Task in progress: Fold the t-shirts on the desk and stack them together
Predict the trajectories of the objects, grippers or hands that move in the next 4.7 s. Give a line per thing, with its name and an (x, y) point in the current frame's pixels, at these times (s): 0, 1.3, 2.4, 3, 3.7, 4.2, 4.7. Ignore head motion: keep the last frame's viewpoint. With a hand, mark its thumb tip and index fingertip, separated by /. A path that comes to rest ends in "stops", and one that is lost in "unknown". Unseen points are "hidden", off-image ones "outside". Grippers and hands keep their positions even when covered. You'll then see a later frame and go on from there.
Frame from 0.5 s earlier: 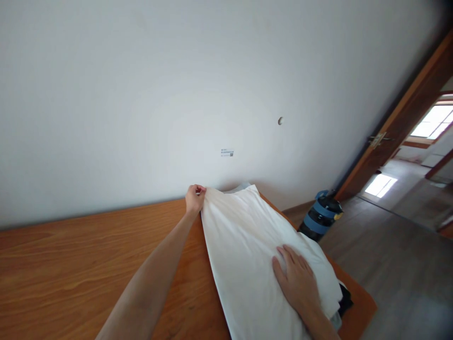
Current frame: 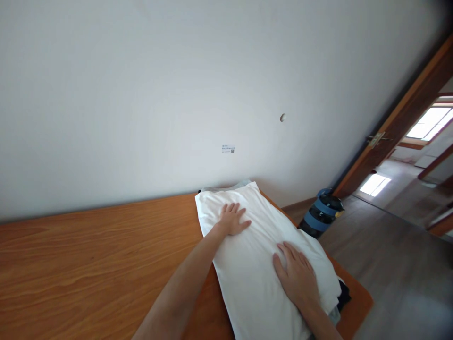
left hand: (249, 220)/(245, 210) outside outside outside outside outside/(0, 339) outside

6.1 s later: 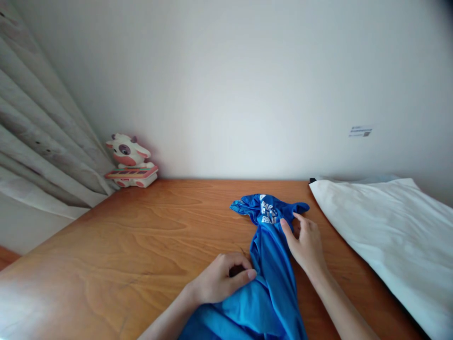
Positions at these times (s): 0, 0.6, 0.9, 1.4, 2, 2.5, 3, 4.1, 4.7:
blue marathon t-shirt: (268, 269) (257, 253) (255, 236) (258, 235) (248, 242) (249, 242) (249, 238) (252, 272) (253, 268)
left hand: (256, 272)/(251, 279) (237, 246)/(238, 244) (237, 247)/(238, 236) (237, 250)/(229, 252) (231, 239)/(234, 241) (228, 236)/(232, 236) (197, 224)/(199, 232) (229, 241)/(228, 227) (221, 295)/(226, 250)
right hand: (282, 220)/(291, 215) (279, 223)/(279, 216) (260, 235)/(258, 243) (274, 227)/(272, 224) (253, 250)/(254, 244) (252, 245)/(248, 236) (298, 219)/(290, 217) (275, 236)/(277, 233) (281, 251)/(283, 230)

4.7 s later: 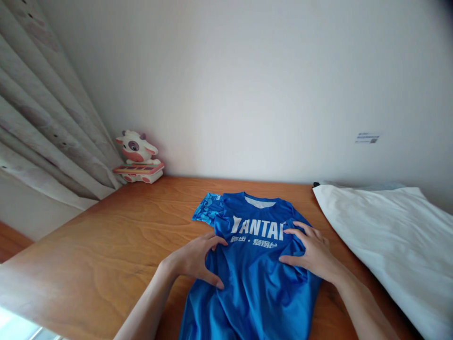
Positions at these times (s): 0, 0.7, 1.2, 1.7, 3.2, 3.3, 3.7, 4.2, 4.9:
blue marathon t-shirt: (253, 266) (253, 247) (256, 246) (260, 263) (246, 262) (247, 262) (246, 264) (246, 269) (247, 269)
left hand: (222, 289)/(228, 247) (222, 249)/(219, 253) (215, 249)/(222, 239) (222, 237)/(224, 224) (220, 248)/(216, 223) (221, 252)/(217, 225) (214, 232)/(212, 220) (209, 227)/(211, 221) (202, 227)/(208, 221)
right hand: (281, 251)/(284, 231) (299, 227)/(303, 241) (291, 231)/(295, 235) (303, 226)/(309, 223) (343, 221)/(349, 215) (328, 218)/(340, 218) (323, 230)/(320, 217) (290, 232)/(294, 236) (307, 234)/(307, 236)

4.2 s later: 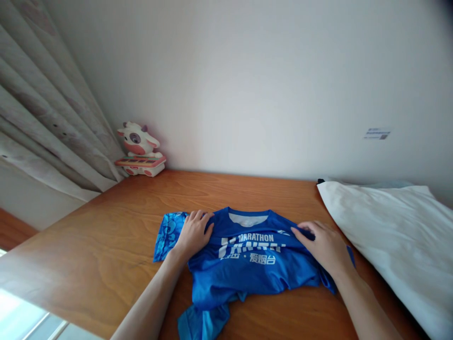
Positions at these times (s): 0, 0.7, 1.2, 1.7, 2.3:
blue marathon t-shirt: (249, 263) (250, 263) (250, 264) (248, 272) (249, 240)
left hand: (212, 221)/(214, 216) (205, 221)/(211, 215) (208, 220)/(215, 217) (201, 253)/(215, 249) (235, 203)/(237, 201)
right hand: (294, 228)/(298, 232) (312, 231)/(312, 233) (299, 231)/(292, 225) (330, 290)/(339, 291) (283, 214)/(282, 214)

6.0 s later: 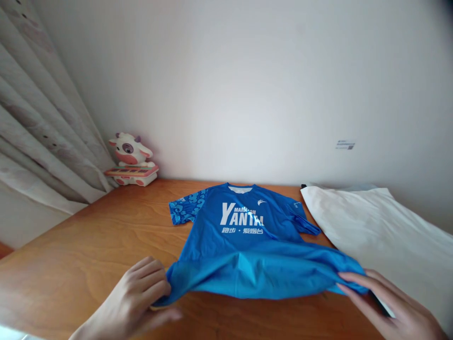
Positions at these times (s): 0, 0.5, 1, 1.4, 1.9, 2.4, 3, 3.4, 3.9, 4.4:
blue marathon t-shirt: (246, 246) (246, 253) (244, 263) (241, 261) (238, 259) (241, 259) (239, 258) (241, 259) (241, 262) (241, 250)
left hand: (172, 299)/(168, 296) (182, 276)/(193, 272) (195, 260)/(198, 257) (203, 237)/(199, 221) (196, 230)/(190, 216) (192, 225)/(185, 216) (197, 233)/(187, 215) (214, 231)/(206, 214) (207, 213)/(203, 203) (215, 202)/(206, 195)
right hand: (348, 297)/(341, 284) (333, 304)/(333, 307) (318, 270)/(316, 265) (306, 225)/(306, 224) unknown

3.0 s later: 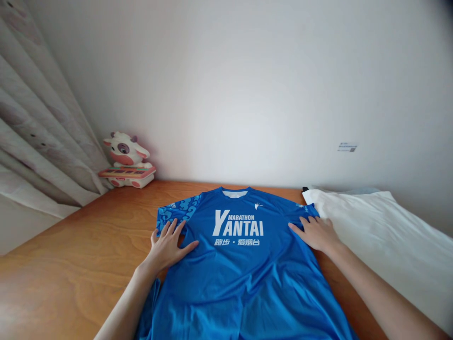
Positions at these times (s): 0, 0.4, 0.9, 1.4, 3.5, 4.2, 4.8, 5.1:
blue marathon t-shirt: (241, 266) (243, 267) (242, 271) (243, 257) (249, 285) (251, 255) (249, 284) (248, 285)
left hand: (196, 240)/(185, 220) (214, 237)/(206, 219) (207, 218)/(203, 207) (214, 206)/(205, 199) (157, 241)/(160, 246) (185, 263)/(188, 268) (161, 291)/(183, 273) (173, 273)/(179, 270)
right hand: (292, 223)/(300, 218) (285, 240)/(294, 224) (290, 236)/(291, 225) (272, 210)/(278, 205) (364, 280)/(356, 276) (326, 289)/(325, 283) (363, 335)/(333, 302) (336, 274)/(332, 263)

